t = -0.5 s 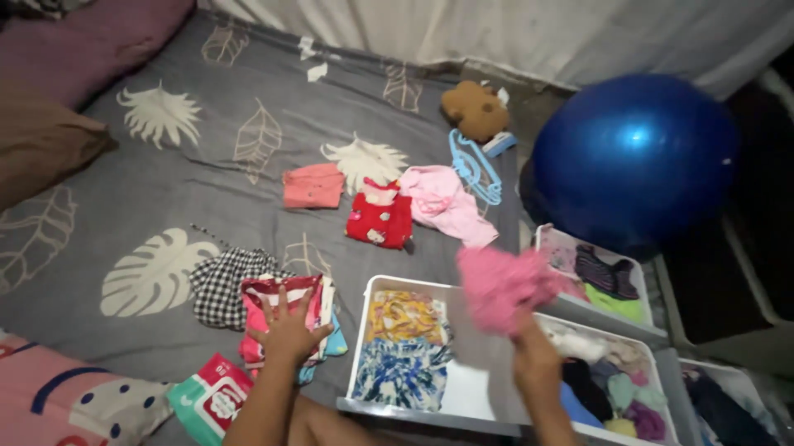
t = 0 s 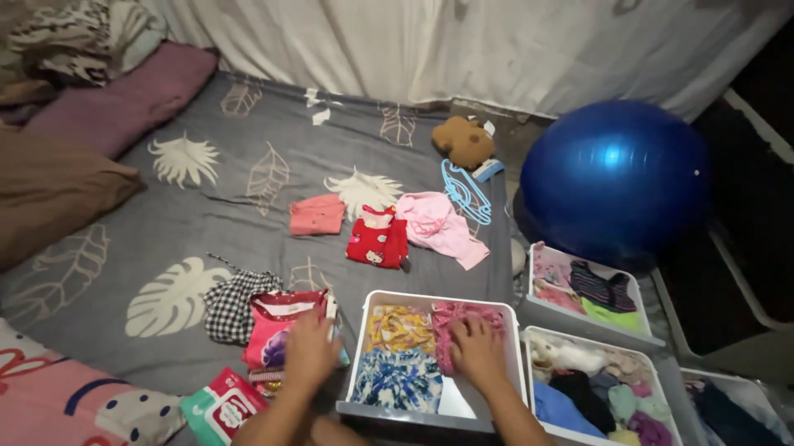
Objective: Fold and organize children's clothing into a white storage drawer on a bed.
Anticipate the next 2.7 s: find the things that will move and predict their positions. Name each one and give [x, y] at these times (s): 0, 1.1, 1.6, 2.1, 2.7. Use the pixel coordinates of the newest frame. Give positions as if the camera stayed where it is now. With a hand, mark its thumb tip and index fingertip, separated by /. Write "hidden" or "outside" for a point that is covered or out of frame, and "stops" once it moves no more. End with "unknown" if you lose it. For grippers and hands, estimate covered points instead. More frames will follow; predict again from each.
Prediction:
pink patterned garment: [466, 330] [508, 272] [501, 258] [513, 252] [496, 267]
white drawer with yellow and blue floral clothes: [434, 362] [474, 282] [473, 269] [483, 261] [462, 285]
left hand: [338, 337]/[332, 322] [400, 291]/[393, 282] [407, 283]/[400, 282] [416, 272]/[408, 270] [401, 295]/[396, 284]
right hand: [456, 347]/[456, 326] [548, 330]/[551, 313] [539, 300]/[544, 292] [551, 297]/[552, 292] [596, 322]/[594, 311]

